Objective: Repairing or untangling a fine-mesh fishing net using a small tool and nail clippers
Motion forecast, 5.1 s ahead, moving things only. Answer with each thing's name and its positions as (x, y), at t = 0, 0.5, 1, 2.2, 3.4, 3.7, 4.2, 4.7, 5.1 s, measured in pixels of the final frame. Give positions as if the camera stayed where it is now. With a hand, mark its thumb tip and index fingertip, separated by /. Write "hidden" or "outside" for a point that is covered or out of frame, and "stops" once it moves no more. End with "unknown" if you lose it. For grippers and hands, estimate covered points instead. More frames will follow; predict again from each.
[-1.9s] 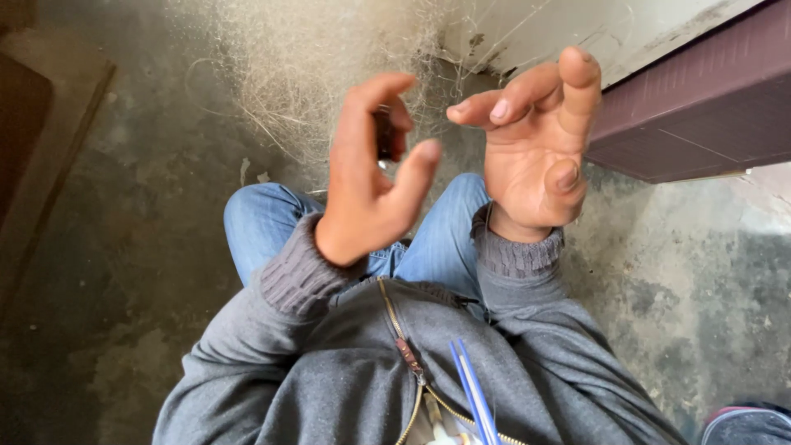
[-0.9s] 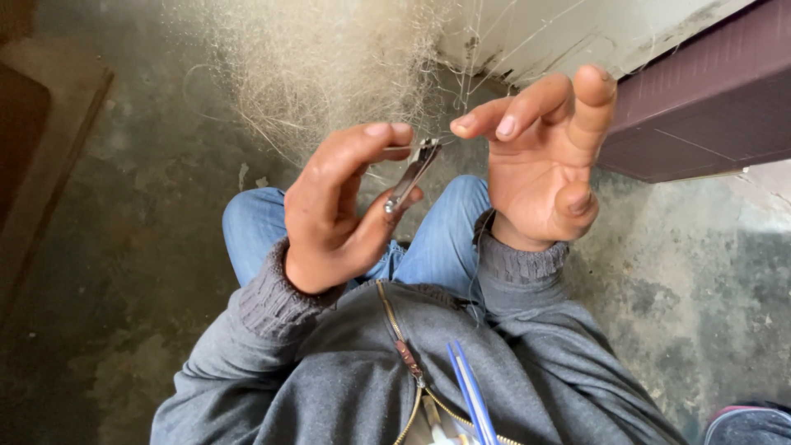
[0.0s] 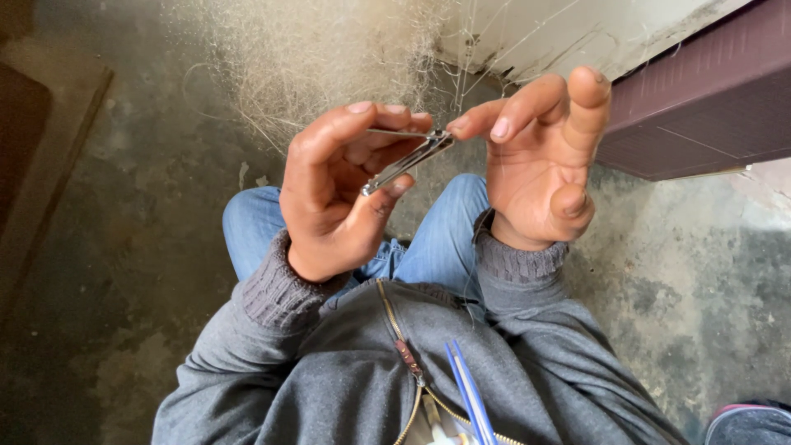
metal nail clippers: (407, 159) (408, 155) (411, 156) (404, 158) (301, 283) (278, 310) hidden hidden hidden
blue plastic netting needle: (471, 396) (471, 396) (471, 396) (471, 396) (471, 396) (471, 396) (403, 121) (410, 123) (413, 120)
left hand: (400, 177)/(367, 118) (397, 165)/(376, 126) (400, 172)/(376, 126) (396, 172)/(371, 143) (315, 283)/(312, 255) (455, 416)/(505, 432) (396, 130)/(399, 113) (404, 123)/(408, 114) (407, 116)/(409, 115)
right hand: (575, 192)/(587, 79) (571, 195)/(583, 78) (574, 194)/(587, 77) (565, 192)/(579, 77) (625, 138)/(622, 39) (603, 140)/(597, 37) (605, 150)/(606, 51) (601, 160)/(602, 60) (600, 161)/(598, 63)

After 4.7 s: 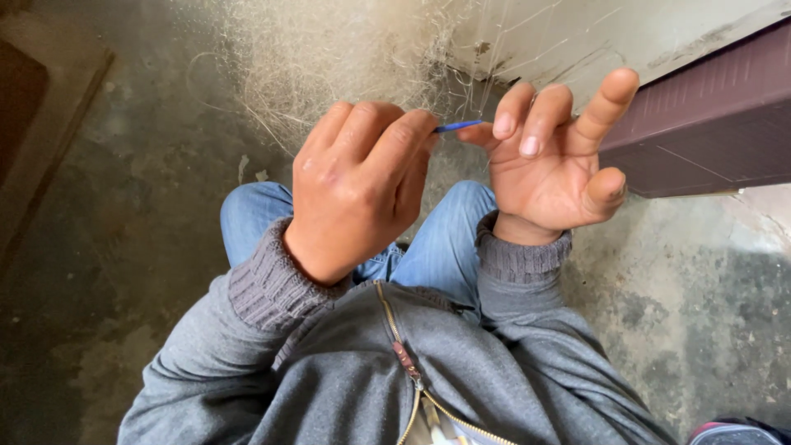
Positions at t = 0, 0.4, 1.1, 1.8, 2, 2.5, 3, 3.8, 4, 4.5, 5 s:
blue plastic netting needle: (435, 130) (438, 127) (514, 339) (443, 228) (450, 237) (460, 248) (470, 263) (478, 279) (478, 287) (473, 295) (462, 296)
translucent fine-mesh fishing net: (336, 62) (341, 62) (361, 64) (345, 69) stops
left hand: (429, 129)/(432, 120) (432, 123)/(433, 121) (507, 327)/(524, 317) (467, 228)/(480, 204) (461, 235)/(486, 211) (475, 243)/(498, 216) (482, 257)/(511, 232) (489, 270)/(516, 243) (499, 277)/(521, 252) (496, 284)/(514, 258) (483, 287)/(509, 254)
right hand: (618, 177)/(626, 79) (616, 179)/(622, 82) (607, 187)/(627, 90) (600, 176)/(625, 84) (607, 178)/(632, 85) (612, 176)/(634, 89) (610, 179)/(650, 89) (600, 180)/(638, 94) (600, 179)/(639, 92) (543, 177)/(625, 92) (522, 181)/(617, 82)

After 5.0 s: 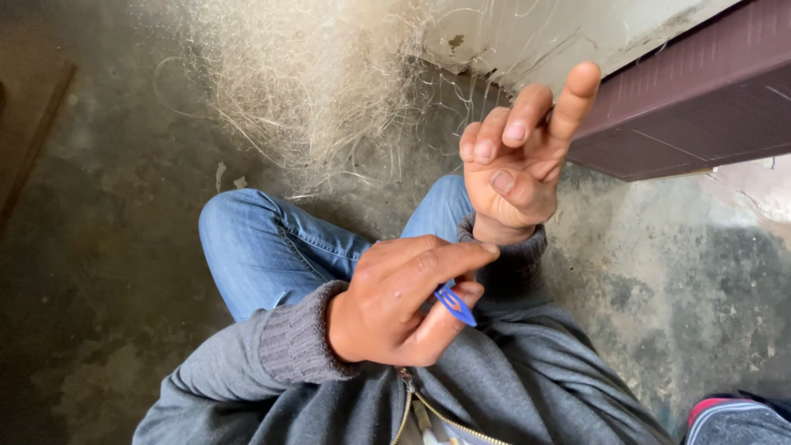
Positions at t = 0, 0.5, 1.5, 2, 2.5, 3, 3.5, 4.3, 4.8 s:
blue plastic netting needle: (446, 297) (446, 312) (433, 281) (425, 279) (429, 275) (432, 266) (430, 255) (437, 268) (437, 275)
left hand: (466, 286)/(490, 252) (475, 292)/(498, 266) (444, 275)/(466, 250) (437, 274)/(459, 248) (440, 274)/(462, 244) (441, 264)/(462, 238) (438, 251)/(463, 226) (444, 262)/(472, 233) (449, 272)/(470, 237)
right hand: (500, 176)/(587, 72) (482, 174)/(580, 77) (472, 177)/(572, 91) (500, 138)/(553, 60) (510, 126)/(552, 61) (524, 127)/(556, 60) (532, 133)/(559, 61) (524, 136)/(560, 62) (465, 157)/(541, 67)

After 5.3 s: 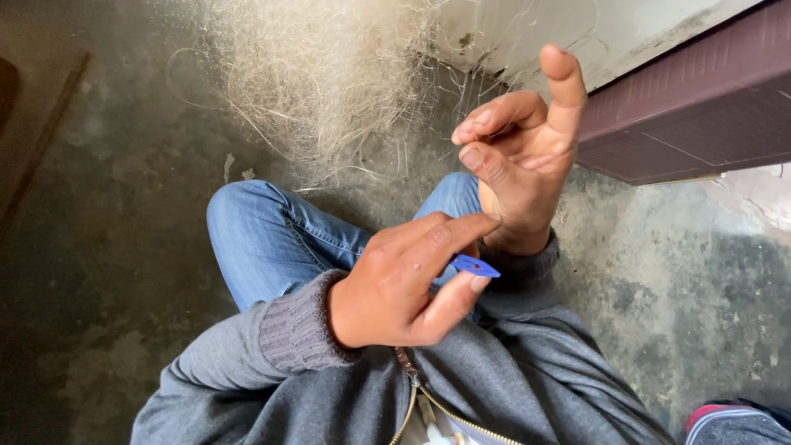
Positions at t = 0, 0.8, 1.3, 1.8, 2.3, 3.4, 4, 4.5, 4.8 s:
blue plastic netting needle: (461, 262) (414, 127) (417, 103) (457, 126) (467, 282) (395, 245) (381, 229) (404, 334) (422, 357)
translucent fine-mesh fishing net: (321, 67) (331, 33) (328, 32) (327, 39) (330, 60) (321, 69) (325, 69) (323, 74) (322, 76)
left hand: (481, 277)/(490, 226) (396, 116)/(451, 92) (412, 97)/(406, 85) (430, 127)/(447, 112) (485, 233)/(487, 248) (385, 239)/(393, 216) (367, 219)/(378, 201) (380, 321)/(419, 304) (407, 351)/(431, 347)
right hand: (469, 148)/(553, 56) (501, 129)/(544, 52) (501, 128)/(535, 50) (495, 141)/(526, 59) (499, 125)/(545, 45) (510, 128)/(538, 45) (535, 142)/(567, 50) (558, 166)/(571, 64) (566, 165)/(578, 62)

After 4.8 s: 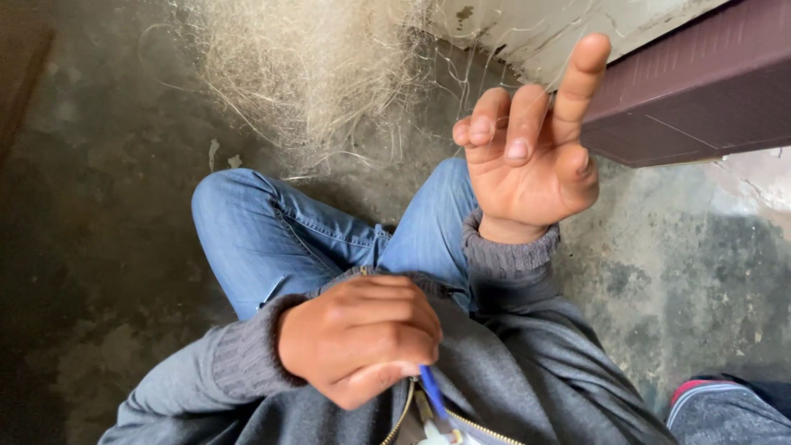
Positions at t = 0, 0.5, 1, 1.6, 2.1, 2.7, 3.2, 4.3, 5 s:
blue plastic netting needle: (425, 373) (326, 422) (395, 356) (496, 432) (443, 159) (485, 183) (439, 157) (440, 290) (517, 373)
translucent fine-mesh fishing net: (310, 58) (306, 57) (312, 55) (322, 51) (323, 20) (318, 53) (316, 55) (316, 56) (309, 58)
left hand: (409, 370)/(434, 359) (317, 407)/(346, 407) (375, 353)/(405, 345) (465, 428)/(509, 409) (415, 158)/(443, 140) (485, 168)/(521, 117) (465, 151)/(481, 156) (478, 284)/(503, 260) (522, 397)/(556, 343)
right hand: (577, 159)/(594, 44) (583, 154)/(600, 41) (543, 166)/(607, 44) (488, 163)/(619, 62) (545, 149)/(609, 49) (520, 190)/(596, 82) (494, 188)/(567, 98) (522, 177)/(612, 82) (508, 157)/(600, 62)

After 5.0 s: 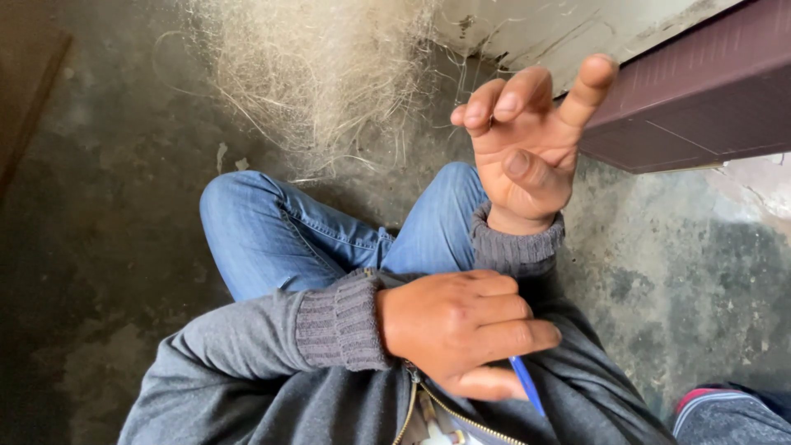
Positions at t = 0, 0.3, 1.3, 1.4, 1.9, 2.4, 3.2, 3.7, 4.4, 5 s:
blue plastic netting needle: (518, 366) (565, 375) (525, 168) (524, 170) (371, 189) (393, 213) (484, 233) (458, 125) (503, 154) (233, 304)
translucent fine-mesh fishing net: (318, 62) (321, 61) (325, 58) (326, 59) (325, 59) (323, 58) (332, 57) (328, 43) (322, 54) (332, 55)
left hand: (523, 389)/(556, 338) (545, 375)/(592, 348) (512, 161)/(534, 154) (512, 165)/(522, 158) (347, 187)/(370, 183) (425, 222)/(441, 211) (462, 233)/(488, 195) (452, 127)/(450, 111) (509, 186)/(515, 127) (309, 263)/(309, 248)
right hand: (509, 158)/(596, 66) (491, 162)/(601, 54) (648, 152)/(593, 62) (652, 159)/(596, 62) (558, 164)/(584, 54) (512, 168)/(584, 61) (524, 134)/(578, 64) (539, 115)/(564, 56) (518, 72)/(508, 98) (524, 106)/(562, 29)

